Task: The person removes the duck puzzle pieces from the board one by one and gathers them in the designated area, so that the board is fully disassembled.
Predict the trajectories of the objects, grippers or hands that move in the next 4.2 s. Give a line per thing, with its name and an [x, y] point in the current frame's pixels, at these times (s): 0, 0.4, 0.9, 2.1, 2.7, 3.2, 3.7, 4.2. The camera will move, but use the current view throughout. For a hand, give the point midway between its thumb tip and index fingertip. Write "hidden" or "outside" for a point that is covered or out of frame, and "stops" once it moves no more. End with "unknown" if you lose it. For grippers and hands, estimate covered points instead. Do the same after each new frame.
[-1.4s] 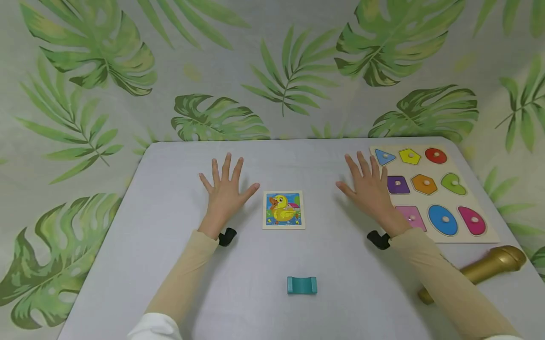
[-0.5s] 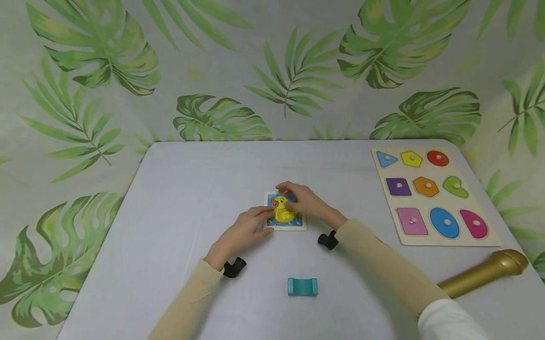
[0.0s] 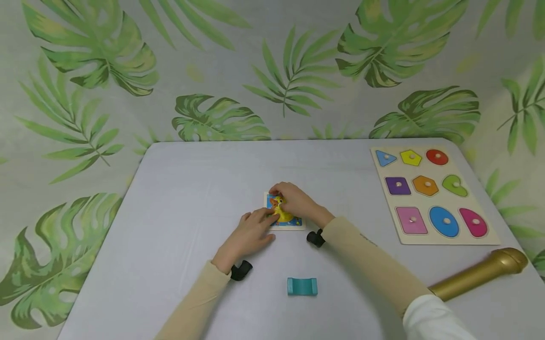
blue puzzle piece with orange beak: [271, 200] [271, 201] [272, 199] [312, 191] stops
right hand: [279, 199] [279, 199] [275, 196] [315, 186] [306, 189] [286, 201] [285, 198] [293, 188]

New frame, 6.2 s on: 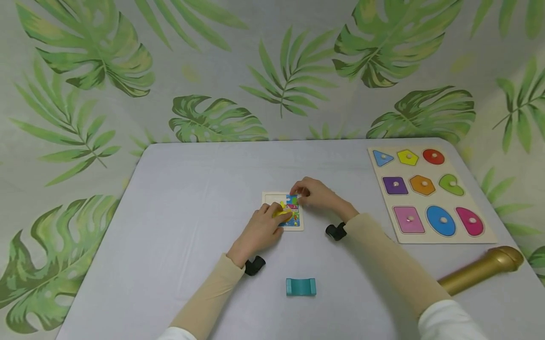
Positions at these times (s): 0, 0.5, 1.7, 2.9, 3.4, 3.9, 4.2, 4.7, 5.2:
blue and green corner puzzle piece: [291, 199] [292, 198] [341, 191] stops
pink and yellow duck tail puzzle piece: [294, 209] [294, 209] [294, 209] [294, 209] [292, 208] [295, 207] [323, 204] [342, 205] [341, 205]
right hand: [299, 198] [293, 200] [343, 187] [306, 202] [298, 206] [302, 202] [325, 200] [344, 202] [342, 203]

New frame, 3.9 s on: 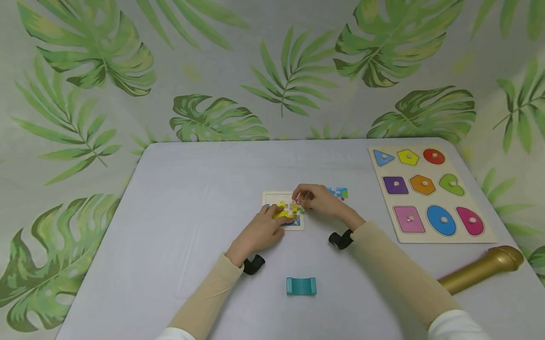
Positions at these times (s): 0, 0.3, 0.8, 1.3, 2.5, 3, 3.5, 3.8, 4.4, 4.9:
pink and yellow duck tail puzzle piece: [295, 207] [324, 203] [343, 204] stops
yellow duck body puzzle piece: [282, 210] [282, 210] [282, 210] [282, 210] [281, 208] [282, 208] [322, 203] [329, 205] stops
left hand: [292, 224] [292, 224] [292, 224] [290, 223] [285, 227] [286, 226] [286, 227] [286, 226] [284, 226] [275, 227]
right hand: [302, 201] [325, 199] [344, 202] [342, 203] [287, 205] [288, 201] [323, 197] [331, 200] [331, 200] [306, 203]

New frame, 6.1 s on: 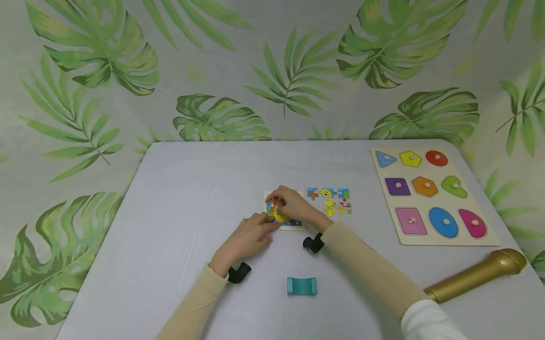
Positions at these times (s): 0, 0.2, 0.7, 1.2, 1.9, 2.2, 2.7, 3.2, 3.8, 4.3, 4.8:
blue and yellow duck chest puzzle piece: [272, 208] [272, 207] [300, 205] [315, 205] stops
blue corner puzzle piece with flower: [295, 223] [295, 223] [295, 223] [295, 223] [295, 223] [295, 223] [294, 220] [293, 219] [322, 220] [347, 225] [346, 224]
right hand: [277, 205] [277, 204] [303, 199] [317, 199] [312, 204] [303, 212] [298, 216] [297, 215] [324, 213] [347, 219] [347, 218]

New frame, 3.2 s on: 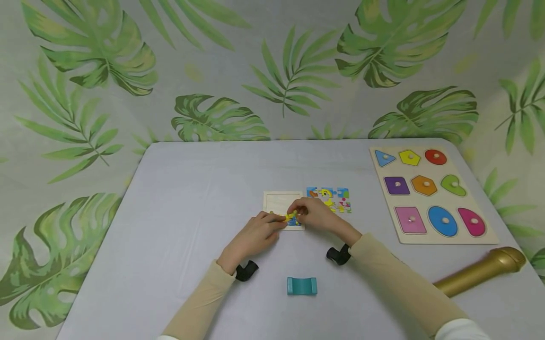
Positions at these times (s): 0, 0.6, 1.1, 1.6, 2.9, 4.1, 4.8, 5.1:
blue corner puzzle piece with flower: [293, 219] [321, 219] [346, 224] stops
duck belly and water puzzle piece: [286, 220] [286, 220] [286, 220] [286, 220] [282, 219] [327, 219] [329, 222] [331, 223]
right hand: [297, 215] [324, 212] [346, 218] [347, 217] [289, 216] [331, 213] [332, 219] [323, 215]

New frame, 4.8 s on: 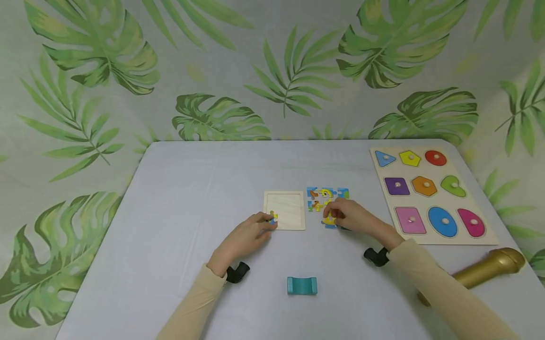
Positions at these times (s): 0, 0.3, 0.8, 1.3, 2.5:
blue water corner puzzle piece: [273, 220] [273, 220] [273, 220] [271, 219] [314, 221]
right hand: [332, 219] [324, 214] [288, 214] [278, 213] [317, 213]

